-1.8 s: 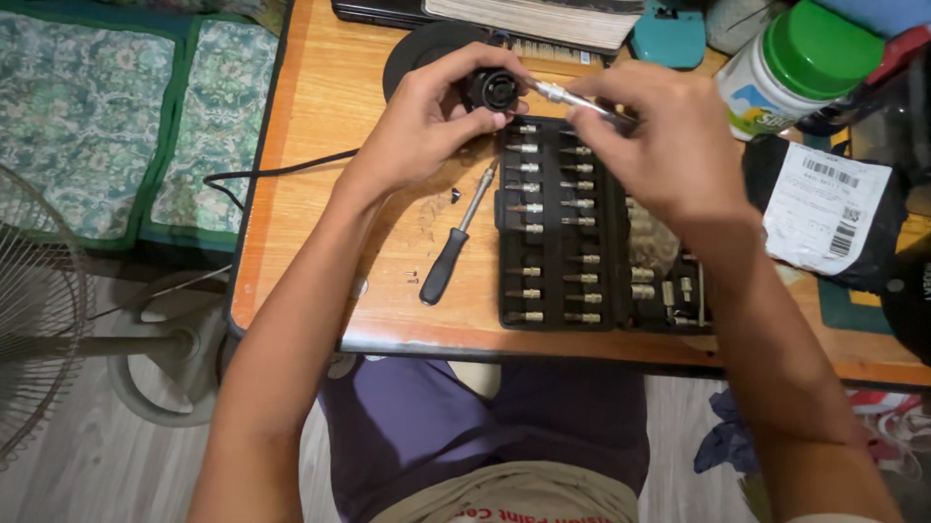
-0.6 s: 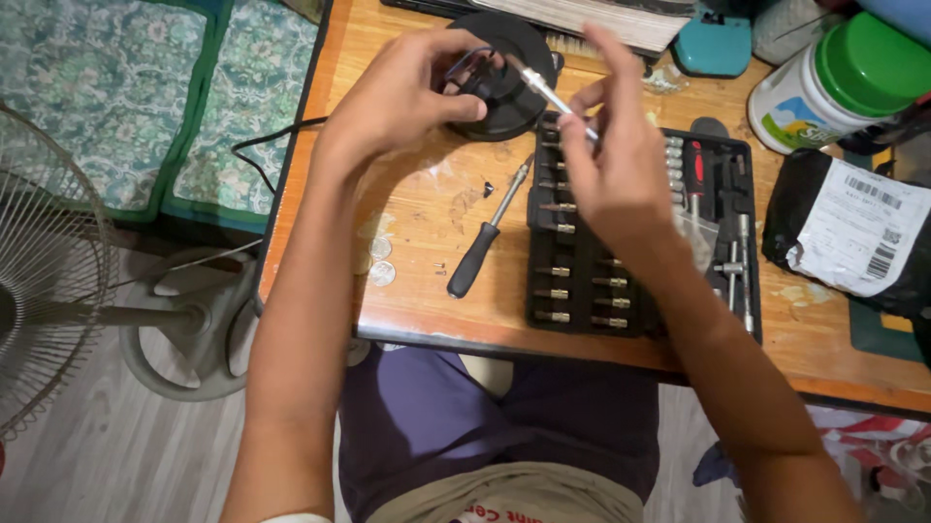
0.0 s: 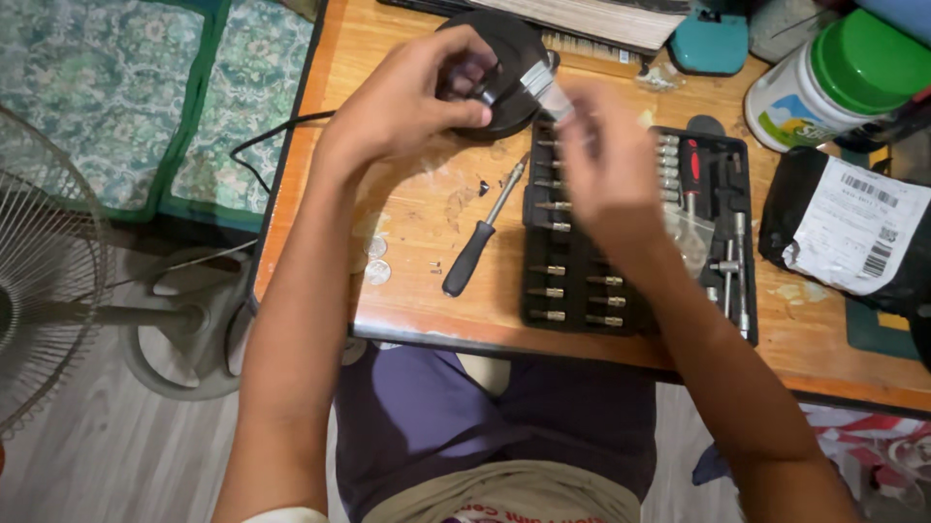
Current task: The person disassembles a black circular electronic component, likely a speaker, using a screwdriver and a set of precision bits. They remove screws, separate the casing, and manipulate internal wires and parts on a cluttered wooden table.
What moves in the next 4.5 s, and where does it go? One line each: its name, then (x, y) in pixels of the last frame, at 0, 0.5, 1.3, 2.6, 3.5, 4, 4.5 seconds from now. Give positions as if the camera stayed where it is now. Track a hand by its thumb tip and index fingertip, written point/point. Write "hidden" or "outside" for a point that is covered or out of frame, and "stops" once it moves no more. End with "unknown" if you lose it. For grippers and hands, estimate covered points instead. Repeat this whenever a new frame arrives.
black round connector with wires: (477, 81) (496, 68) (517, 50) (509, 55) (504, 60) (518, 70) (517, 75)
silver metal bit driver: (559, 105) (588, 99) (603, 94) (602, 92) (617, 88) (607, 102) (604, 104)
left hand: (482, 123)/(486, 70) (492, 76)/(511, 23) (510, 78)/(520, 21) (503, 69)/(520, 31) (499, 83)/(504, 18) (511, 100)/(510, 33) (508, 94)/(512, 43)
right hand: (563, 117)/(552, 97) (601, 97)/(589, 76) (605, 108)/(600, 69) (603, 105)/(603, 70) (620, 97)/(613, 72) (608, 108)/(605, 86) (613, 119)/(603, 88)

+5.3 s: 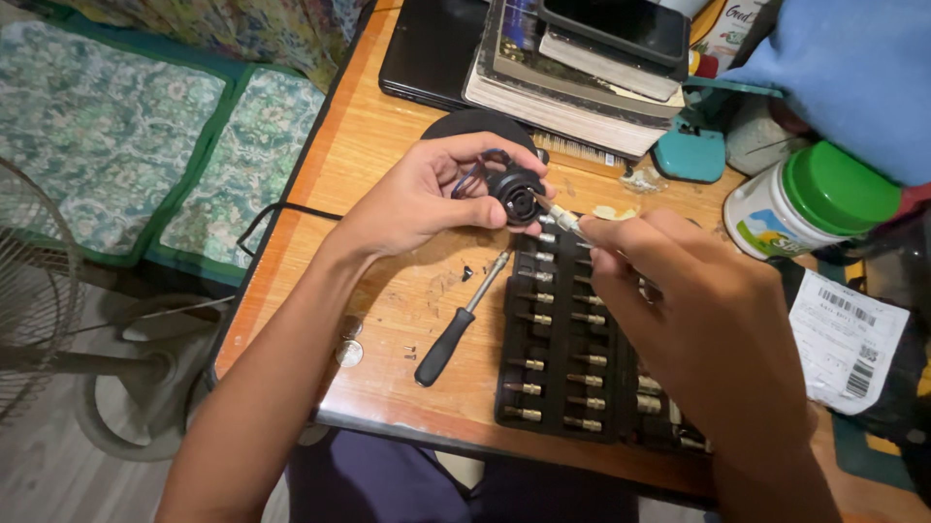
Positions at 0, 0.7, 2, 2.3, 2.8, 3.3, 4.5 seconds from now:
black round connector with wires: (516, 196) (507, 193) (505, 194) (500, 193) (501, 173) (506, 174) (524, 199)
silver metal bit driver: (594, 240) (615, 259) (595, 237) (580, 225) (635, 236) (604, 216) (609, 250)
left hand: (508, 217)/(536, 167) (494, 220)/(528, 164) (497, 217)/(527, 168) (491, 206)/(520, 170) (490, 190)/(517, 148) (499, 197)/(518, 143) (514, 227)/(538, 164)
right hand: (597, 255)/(596, 227) (613, 267)/(620, 237) (597, 236)/(588, 213) (584, 222)/(578, 206) (644, 233)/(638, 208) (614, 220)/(608, 188) (616, 267)/(616, 225)

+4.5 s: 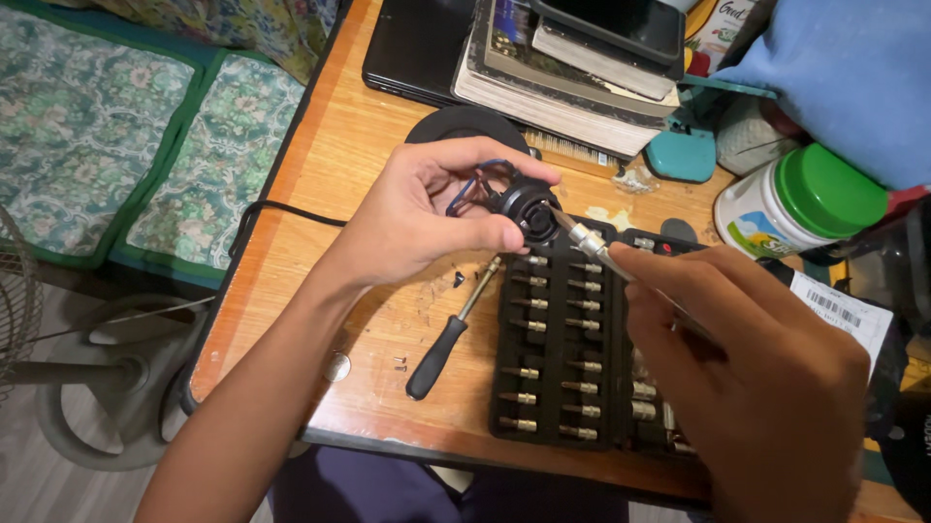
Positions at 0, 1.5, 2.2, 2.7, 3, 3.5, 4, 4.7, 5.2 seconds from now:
black round connector with wires: (531, 212) (533, 202) (534, 212) (536, 209) (535, 207) (541, 210) (547, 222) stops
silver metal bit driver: (626, 272) (631, 267) (621, 257) (623, 256) (623, 253) (631, 256) (649, 292) (657, 288) (652, 278)
left hand: (520, 242)/(546, 173) (523, 229)/(546, 169) (529, 237)/(554, 180) (528, 235)/(551, 181) (528, 230)/(551, 183) (533, 236)/(553, 182) stops
right hand: (633, 291)/(634, 245) (637, 280)/(639, 243) (638, 285)/(637, 240) (628, 277)/(627, 242) (619, 275)/(618, 238) (620, 288)/(619, 252) (646, 310)/(651, 278) (652, 300)/(656, 262) (647, 290)/(645, 254)

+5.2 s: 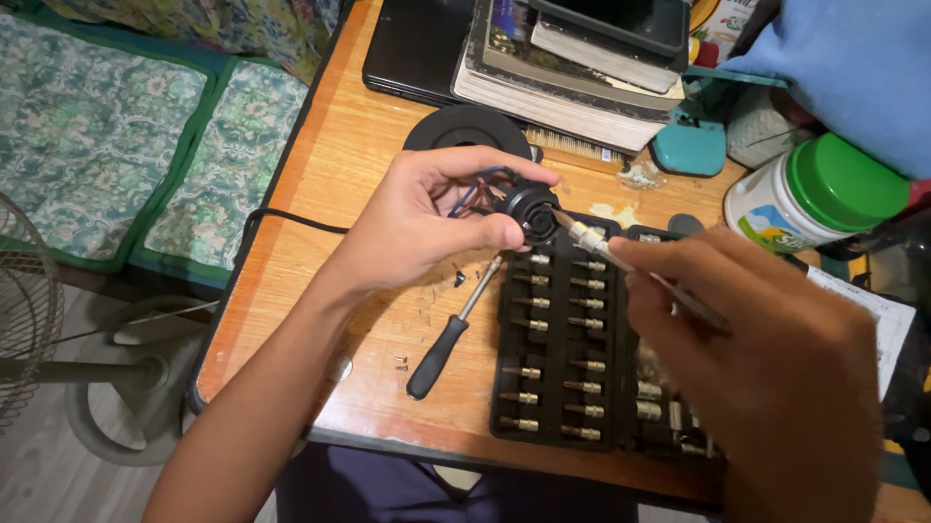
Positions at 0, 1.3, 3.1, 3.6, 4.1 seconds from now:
black round connector with wires: (534, 214) (450, 156) (488, 176) (443, 134) (447, 151)
silver metal bit driver: (633, 267) (405, 275) (375, 282) stops
left hand: (520, 238)/(548, 176) (469, 173)/(466, 129) (472, 174)/(526, 141) (450, 146)/(465, 103) (450, 169)/(451, 127)
right hand: (635, 279)/(632, 243) (439, 301)/(413, 265) outside unknown

